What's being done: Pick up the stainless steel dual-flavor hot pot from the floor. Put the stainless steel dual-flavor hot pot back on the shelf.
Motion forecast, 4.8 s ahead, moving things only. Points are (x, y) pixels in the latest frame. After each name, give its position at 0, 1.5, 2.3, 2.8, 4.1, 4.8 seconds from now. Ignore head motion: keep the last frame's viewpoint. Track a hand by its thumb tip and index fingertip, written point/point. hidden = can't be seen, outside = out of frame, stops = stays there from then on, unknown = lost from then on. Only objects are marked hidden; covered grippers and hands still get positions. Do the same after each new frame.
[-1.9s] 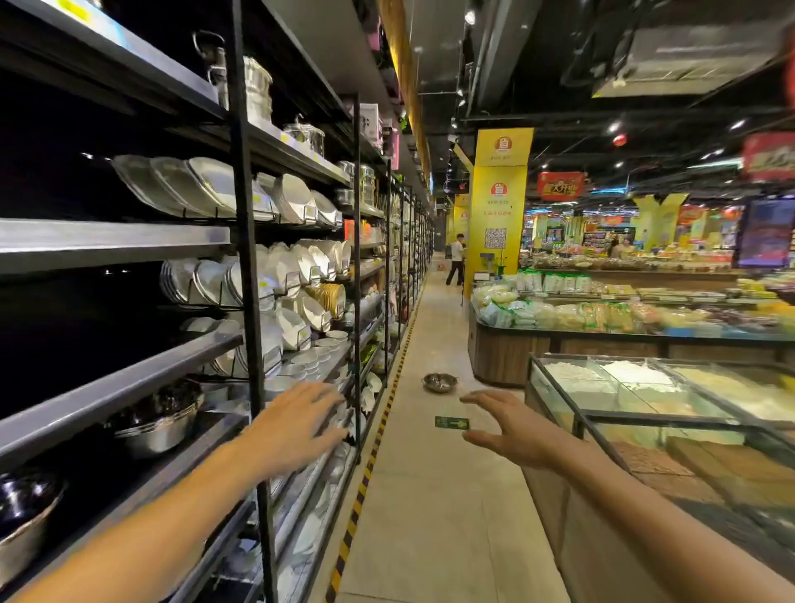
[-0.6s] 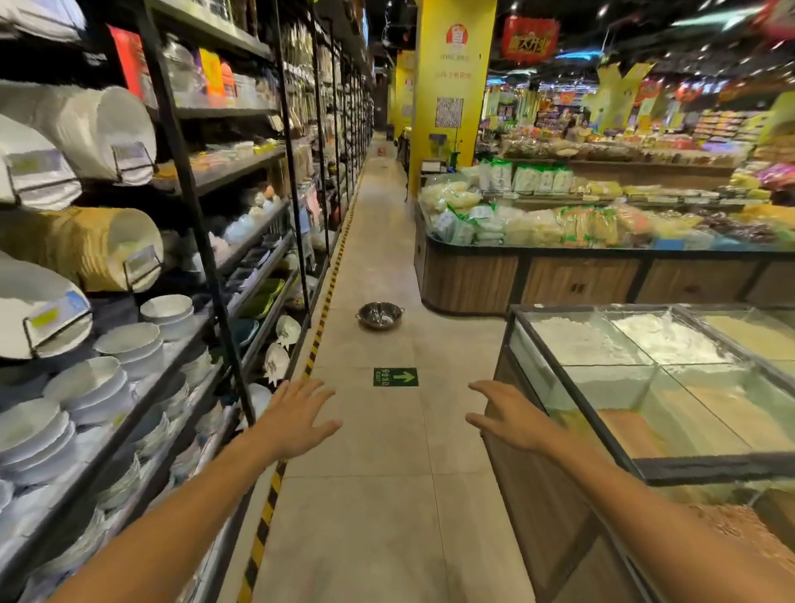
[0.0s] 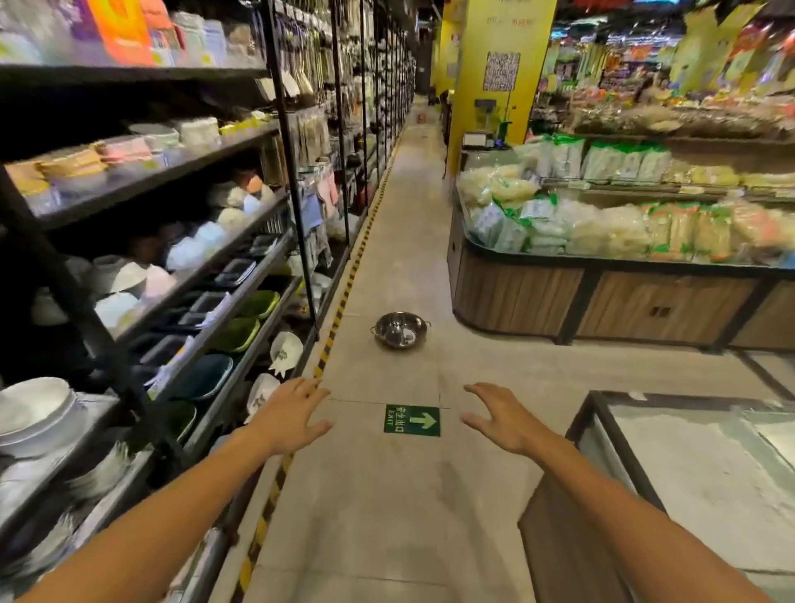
stainless steel divided hot pot: (400, 331) (400, 331) (400, 331) (400, 328) (380, 205) (369, 242)
left hand: (337, 411)/(332, 380) (389, 255)/(381, 257) (386, 330)/(377, 328) (386, 331)/(375, 325) (362, 213)/(342, 204) (388, 247)/(374, 252)
right hand: (459, 406)/(466, 381) (435, 252)/(438, 252) (423, 325)/(429, 320) (421, 327)/(429, 322) (403, 194)/(403, 189) (367, 228)/(347, 219)

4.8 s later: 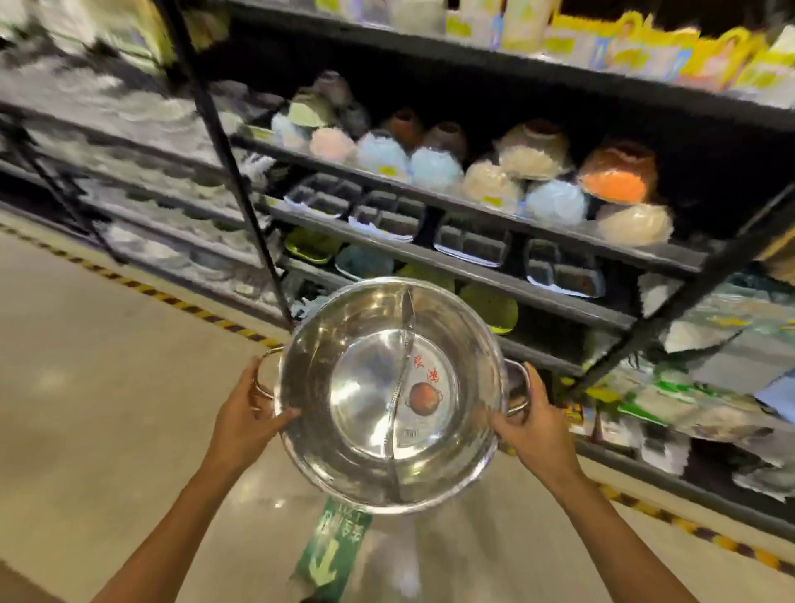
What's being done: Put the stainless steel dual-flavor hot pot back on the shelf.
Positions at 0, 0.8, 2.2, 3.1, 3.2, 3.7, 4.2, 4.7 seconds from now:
stainless steel divided hot pot: (391, 394) (1, 313) outside outside outside outside outside outside
left hand: (295, 410)/(254, 352) outside outside outside outside outside outside outside
right hand: (472, 411)/(510, 361) (102, 280)/(131, 238) outside outside outside outside outside/(7, 186) (46, 197)/(59, 190)

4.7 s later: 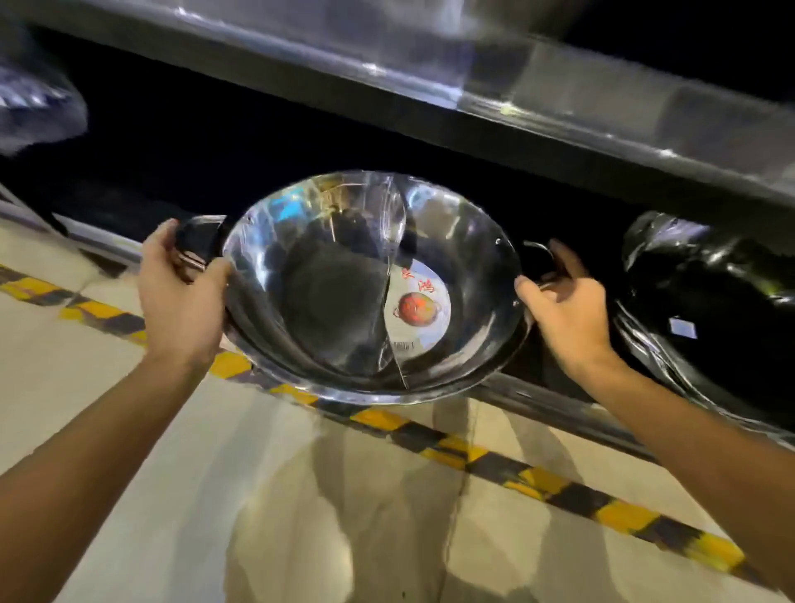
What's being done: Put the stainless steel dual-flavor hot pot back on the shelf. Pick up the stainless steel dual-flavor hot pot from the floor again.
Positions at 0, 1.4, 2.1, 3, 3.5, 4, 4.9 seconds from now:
stainless steel divided hot pot: (375, 287) (457, 270) (458, 281) (462, 262) (404, 202) stops
left hand: (223, 263)/(180, 227) (350, 283)/(314, 225) (366, 348)/(358, 290) (397, 346)/(393, 279) outside unknown
right hand: (519, 282)/(555, 246) (508, 329)/(543, 287) (478, 402)/(492, 337) (438, 363)/(448, 299) outside/(209, 457) unknown

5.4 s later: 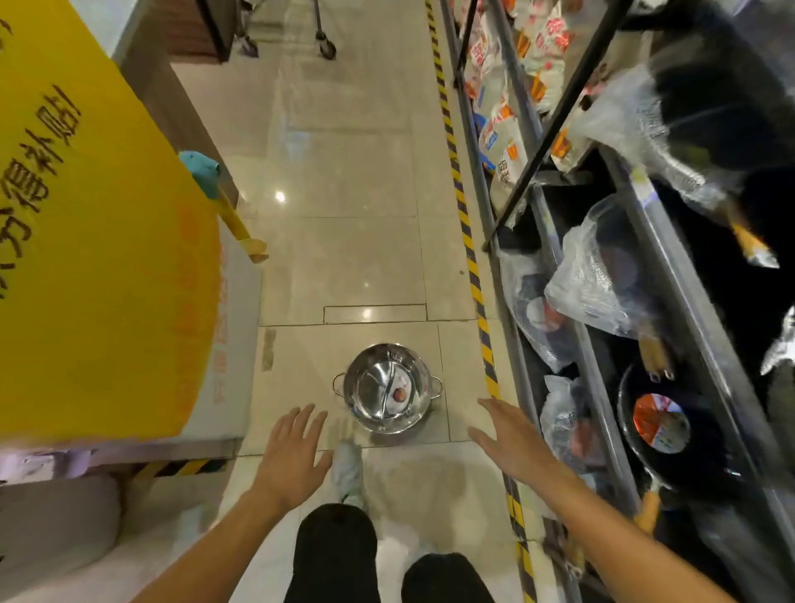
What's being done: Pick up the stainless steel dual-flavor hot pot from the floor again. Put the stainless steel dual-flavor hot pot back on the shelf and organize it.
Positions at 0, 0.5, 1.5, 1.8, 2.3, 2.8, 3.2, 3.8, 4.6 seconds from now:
stainless steel divided hot pot: (388, 388) (388, 388) (385, 331) (387, 305) (455, 533) outside outside outside outside
left hand: (332, 441)/(321, 402) (348, 396)/(339, 375) (336, 337)/(315, 303) (315, 306)/(291, 253) (343, 480)/(336, 382) outside outside outside outside
right hand: (471, 426)/(481, 397) (430, 396)/(441, 380) (440, 355)/(465, 336) (463, 347)/(508, 324) outside outside unknown

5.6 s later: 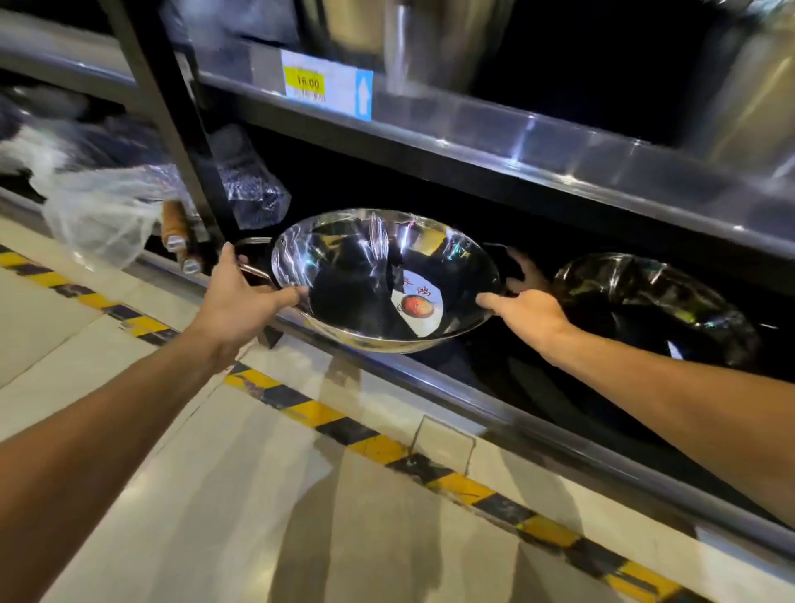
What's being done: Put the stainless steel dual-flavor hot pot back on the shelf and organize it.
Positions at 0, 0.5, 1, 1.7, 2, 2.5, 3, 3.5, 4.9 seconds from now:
stainless steel divided hot pot: (656, 321) (656, 321) (656, 321) (656, 321) (656, 321) (656, 321) (669, 346) (670, 342) (660, 346)
stainless steel divided hot pot: (386, 280) (398, 268) (397, 267) (395, 265) (391, 249) (394, 246) (401, 249) (399, 248) (395, 253)
left hand: (307, 292)/(257, 247) (329, 292)/(280, 242) (324, 291)/(309, 258) (359, 352)/(360, 306) (360, 322)/(353, 279) (371, 322)/(365, 276) (438, 343)/(433, 295) (433, 342)/(431, 292) (380, 334)/(374, 287)
right hand: (476, 298)/(507, 248) (470, 293)/(497, 252) (447, 307)/(476, 267) (436, 365)/(443, 311) (403, 347)/(412, 295) (414, 333)/(416, 289) (622, 431)/(634, 379) (560, 387)/(578, 346) (425, 347)/(427, 299)

